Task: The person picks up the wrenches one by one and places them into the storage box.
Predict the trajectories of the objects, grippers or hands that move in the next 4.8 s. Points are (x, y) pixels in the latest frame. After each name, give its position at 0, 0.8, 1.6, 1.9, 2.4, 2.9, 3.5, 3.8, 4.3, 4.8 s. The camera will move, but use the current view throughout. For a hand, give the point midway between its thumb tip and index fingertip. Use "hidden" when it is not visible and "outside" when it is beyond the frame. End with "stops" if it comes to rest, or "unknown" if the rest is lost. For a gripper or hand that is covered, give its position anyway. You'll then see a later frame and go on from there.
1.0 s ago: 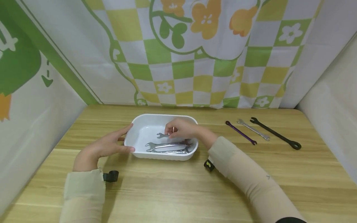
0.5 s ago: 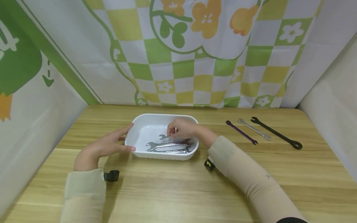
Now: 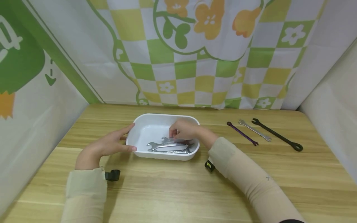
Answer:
purple wrench: (243, 133) (243, 133) (243, 133) (243, 133) (243, 133) (243, 133) (243, 133) (243, 134) (241, 138) (240, 142)
right hand: (169, 139) (169, 139) (170, 139) (176, 132) (199, 123) (218, 119) (227, 123) (229, 126) (228, 134) (228, 141)

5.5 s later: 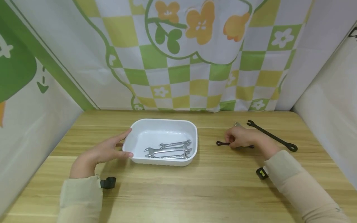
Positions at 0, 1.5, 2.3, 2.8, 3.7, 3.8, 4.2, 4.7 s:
purple wrench: (235, 145) (235, 142) (223, 134) (214, 132) (184, 132) (182, 132) (176, 133) (175, 134)
right hand: (224, 144) (221, 141) (210, 133) (202, 132) (173, 132) (171, 132) (164, 132) (163, 134)

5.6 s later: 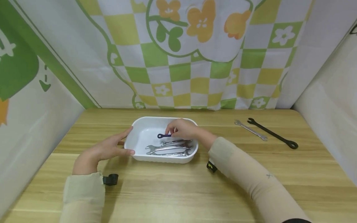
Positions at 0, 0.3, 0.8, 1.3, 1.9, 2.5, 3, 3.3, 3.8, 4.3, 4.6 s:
right hand: (165, 135) (165, 135) (166, 135) (166, 137) (167, 136) (167, 129) (194, 116) (212, 115) (228, 117) (236, 121) (238, 124)

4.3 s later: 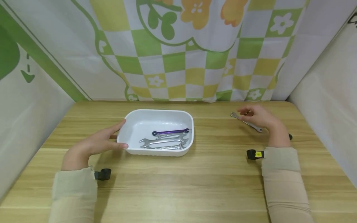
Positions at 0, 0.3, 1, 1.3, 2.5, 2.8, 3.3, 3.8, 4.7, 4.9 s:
slim silver wrench: (247, 123) (246, 122) (245, 128) (244, 130) (243, 132) (241, 131) (238, 130) (235, 128) (224, 126) (221, 126)
right hand: (232, 114) (233, 118) (230, 126) (231, 129) (229, 131) (227, 130) (224, 129) (220, 126) (210, 126) (208, 126)

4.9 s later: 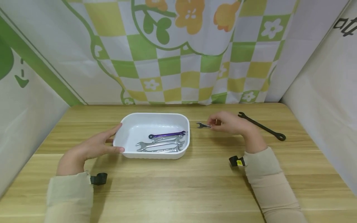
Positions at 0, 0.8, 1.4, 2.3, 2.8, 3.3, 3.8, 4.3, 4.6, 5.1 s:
slim silver wrench: (216, 127) (203, 124) (183, 123) (167, 124) (166, 127) (165, 130) (165, 133) stops
right hand: (204, 128) (192, 125) (173, 123) (157, 124) (156, 128) (157, 131) stops

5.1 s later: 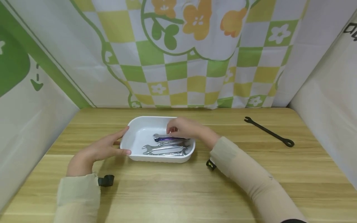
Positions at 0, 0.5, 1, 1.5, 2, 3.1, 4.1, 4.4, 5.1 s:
right hand: (165, 135) (178, 127) (199, 124) (221, 117) (239, 114) (251, 122) (249, 133) stops

